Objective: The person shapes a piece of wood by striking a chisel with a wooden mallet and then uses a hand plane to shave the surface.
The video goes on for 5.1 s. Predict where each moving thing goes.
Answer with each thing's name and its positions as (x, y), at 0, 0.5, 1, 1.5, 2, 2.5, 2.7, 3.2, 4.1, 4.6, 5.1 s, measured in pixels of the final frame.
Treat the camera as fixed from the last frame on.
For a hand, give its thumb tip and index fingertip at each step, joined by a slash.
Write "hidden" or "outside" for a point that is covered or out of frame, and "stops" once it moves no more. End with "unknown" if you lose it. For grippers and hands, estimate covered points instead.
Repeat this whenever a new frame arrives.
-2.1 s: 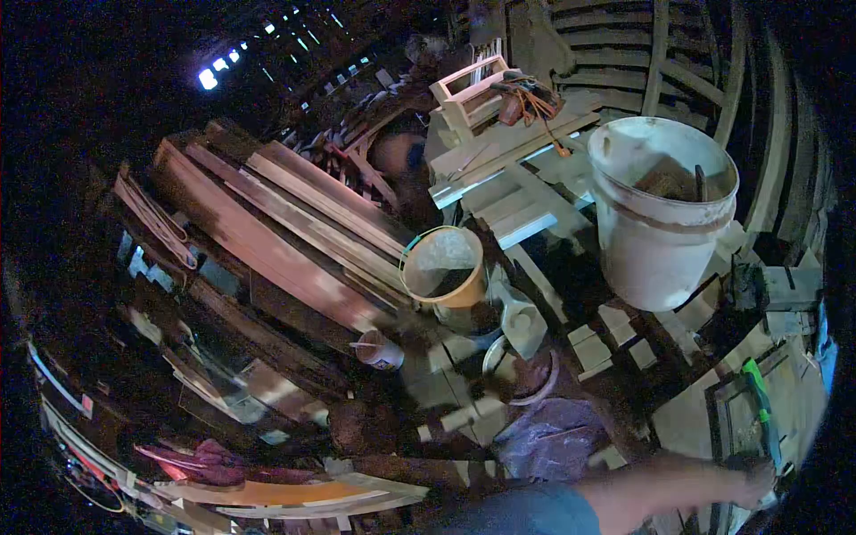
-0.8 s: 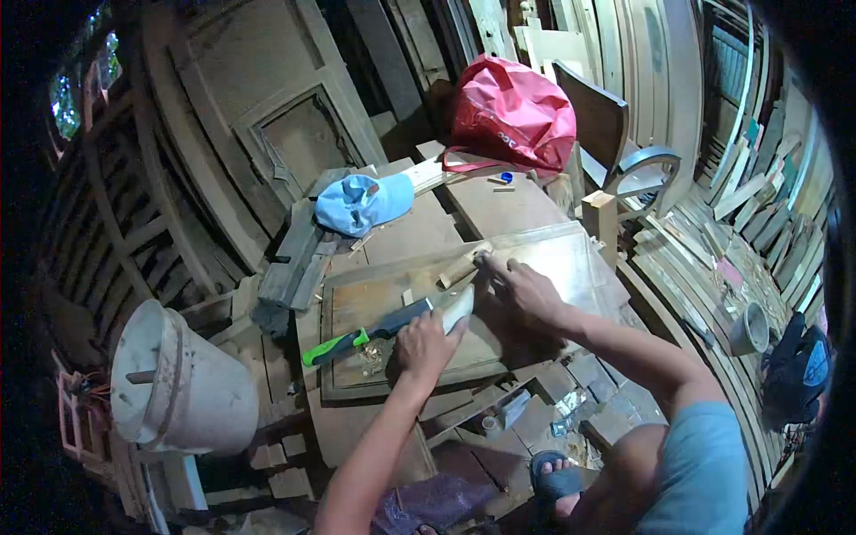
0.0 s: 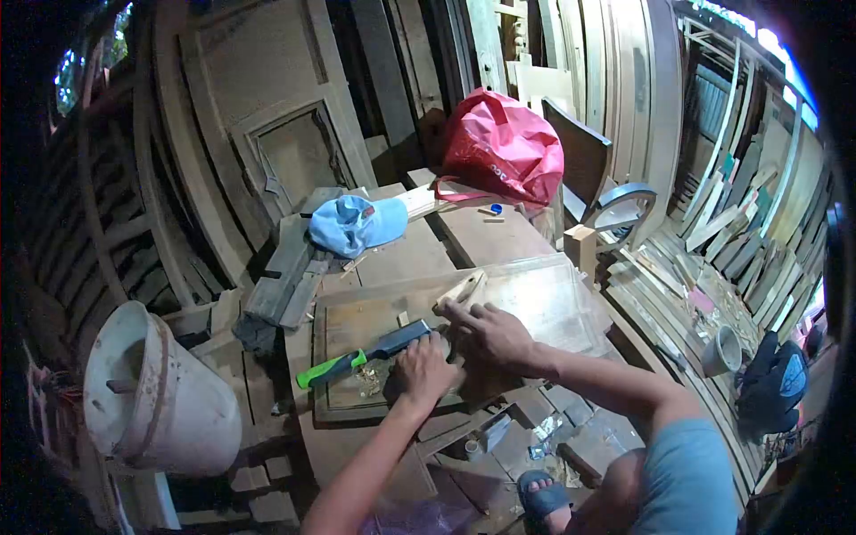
pale curved carved wood piece: (455, 328) (455, 329) (457, 328) (463, 327) (459, 335) (457, 331) (469, 315) (462, 329) (458, 328) (457, 324) (447, 324)
long brown sanding stick: (481, 338) (498, 297) (497, 313) (493, 331) (497, 294) (501, 298) (491, 342) (504, 312) (495, 318) (488, 331) (491, 320)
left hand: (457, 352)/(437, 341) (455, 349)/(438, 343) (455, 351)/(442, 340) (451, 353)/(449, 340) (453, 359)/(446, 338) (454, 359)/(440, 349) (459, 358)/(445, 349) (458, 359)/(449, 353) (460, 361)/(444, 347) (453, 357)/(445, 341) (434, 343)/(432, 341)
right hand: (468, 333)/(456, 298) (487, 291)/(473, 261) (480, 311)/(464, 281) (480, 333)/(459, 300) (482, 295)/(467, 261) (489, 306)/(471, 274) (486, 337)/(456, 307) (489, 324)/(473, 288) (489, 321)/(462, 286) (484, 336)/(458, 300) (473, 340)/(460, 287)

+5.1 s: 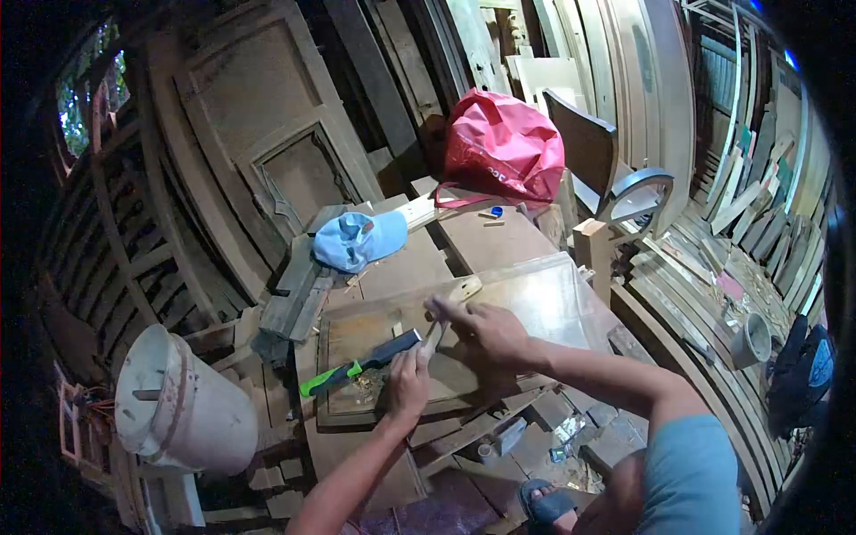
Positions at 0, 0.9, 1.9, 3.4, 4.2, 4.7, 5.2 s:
pale curved carved wood piece: (435, 334) (427, 331) (448, 336) (452, 329) (437, 345) (447, 334) (452, 329)
long brown sanding stick: (472, 330) (468, 326) (501, 319) (503, 311) (481, 327) (464, 365) (467, 355)
left hand: (422, 353)/(421, 351) (432, 358)/(413, 348) (446, 367)/(430, 352) (442, 365)/(430, 342) stops
right hand: (456, 350)/(438, 299) (451, 339)/(434, 305) (487, 320)/(475, 283) (483, 297)/(485, 276) (463, 321)/(442, 292) (454, 354)/(449, 342) (459, 350)/(429, 314)

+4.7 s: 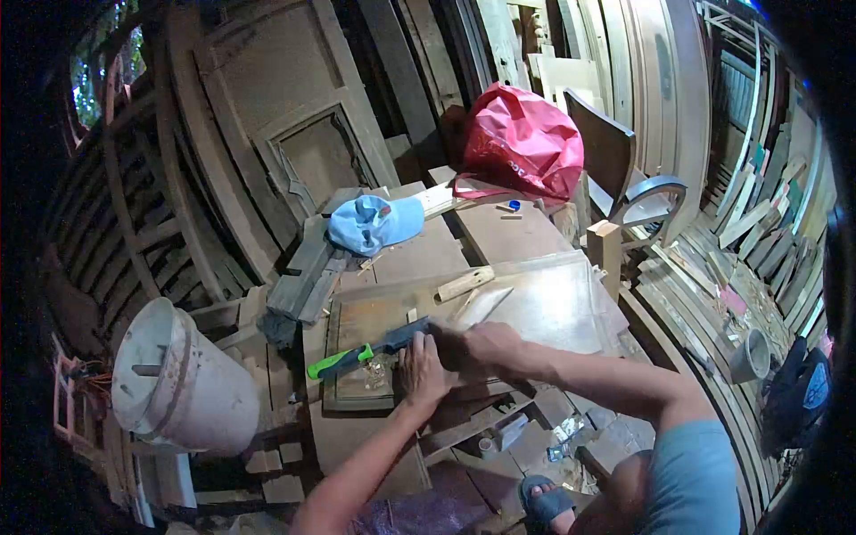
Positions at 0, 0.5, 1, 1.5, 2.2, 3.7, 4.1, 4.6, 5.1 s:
long brown sanding stick: (477, 354) (482, 344) (504, 316) (516, 300) (506, 308) (507, 300) (508, 292) (485, 336) (497, 304)
left hand: (455, 362)/(434, 341) (453, 359)/(443, 347) (458, 350)/(446, 346) (456, 347)/(444, 350) stops
right hand: (469, 343)/(464, 331) (474, 339)/(447, 301) (489, 312)/(474, 275) (492, 302)/(485, 261) (491, 303)/(467, 269) (491, 295)/(472, 264) (492, 291)/(474, 256) (475, 344)/(446, 301) (478, 313)/(460, 273)

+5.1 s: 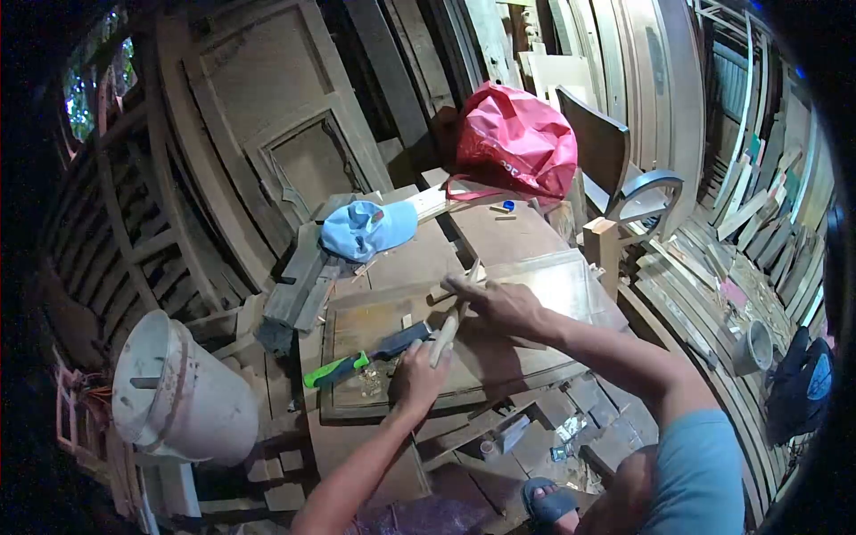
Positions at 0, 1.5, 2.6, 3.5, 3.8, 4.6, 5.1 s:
long brown sanding stick: (492, 308) (515, 311) (530, 300) (500, 298) (478, 344) (489, 322) (496, 309)
right hand: (473, 317)/(453, 277) (499, 304)/(479, 279) (512, 295)/(503, 256) (485, 296)/(469, 263) (477, 342)/(457, 310) (479, 318)/(454, 284) (476, 309)/(466, 269)

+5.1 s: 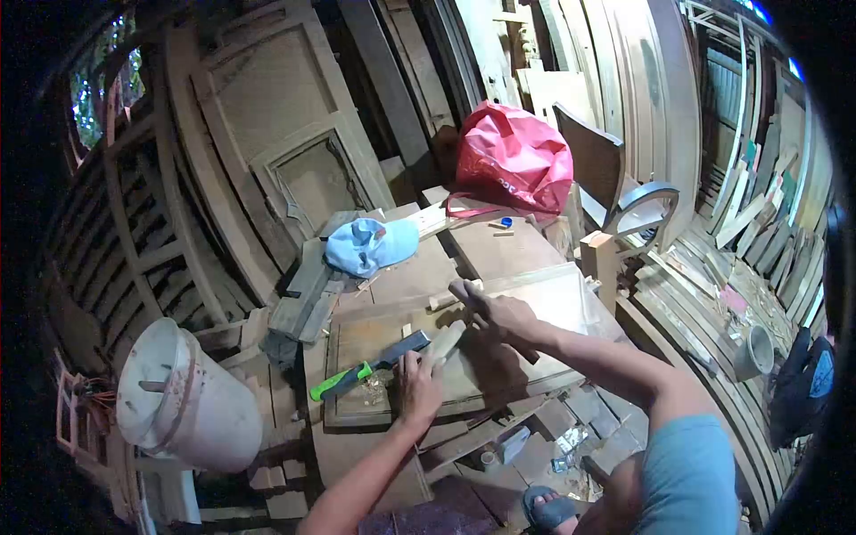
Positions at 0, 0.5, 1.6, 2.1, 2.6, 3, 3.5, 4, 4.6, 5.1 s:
long brown sanding stick: (494, 321) (483, 341) (483, 323) (490, 329) (499, 314) (465, 363) (458, 371) (458, 364) (477, 334) (491, 322)
left hand: (441, 363)/(434, 357) (430, 357)/(427, 354) (438, 362)/(423, 360) (436, 361)/(423, 359) (435, 361)/(420, 359) (432, 363)/(419, 358) (434, 367)/(420, 361) (425, 371)/(417, 368) (441, 362)/(422, 358) (442, 365)/(422, 358)
right hand: (474, 321)/(465, 283) (470, 343)/(452, 305) (464, 324)/(453, 283) (467, 325)/(459, 289) (476, 310)/(469, 273) (462, 371)/(437, 328) (451, 375)/(424, 330) (447, 377)/(425, 324) (465, 339)/(446, 296) (481, 316)/(463, 279)

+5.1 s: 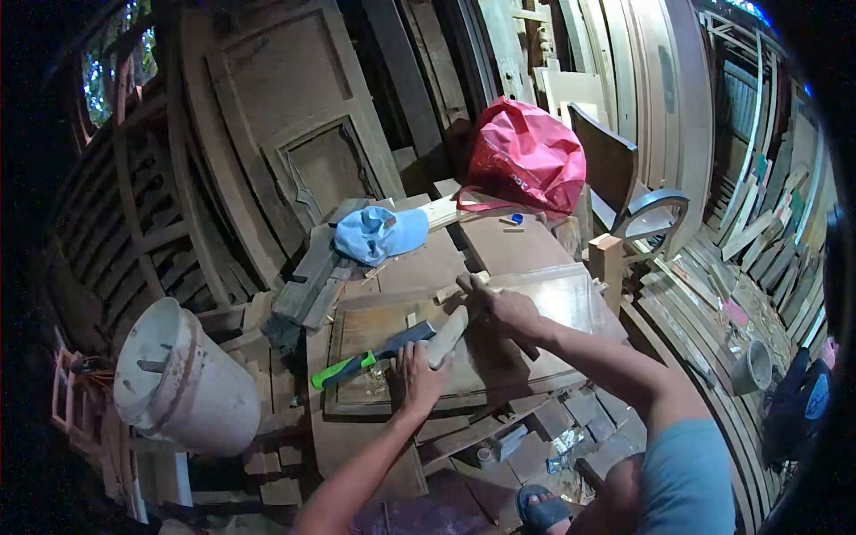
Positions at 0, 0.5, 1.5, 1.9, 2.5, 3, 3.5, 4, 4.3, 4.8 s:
long brown sanding stick: (498, 317) (510, 309) (507, 308) (489, 328) (485, 338) (466, 352) (474, 353) (477, 361) (490, 336) (479, 340)
left hand: (446, 358)/(427, 350) (453, 358)/(433, 349) (455, 361)/(438, 354) (446, 354)/(438, 351) (440, 351)/(435, 351) (436, 348)/(429, 348) (445, 361)/(431, 351) (448, 359)/(434, 351) (448, 356)/(435, 344) (427, 344)/(426, 353)
right hand: (488, 311)/(472, 273) (496, 304)/(486, 268) (496, 303)/(484, 267) (466, 339)/(458, 288) (478, 324)/(457, 291) (472, 345)/(445, 312) (475, 344)/(448, 311) (477, 355)/(452, 315) (474, 330)/(469, 290) (467, 335)/(454, 292)

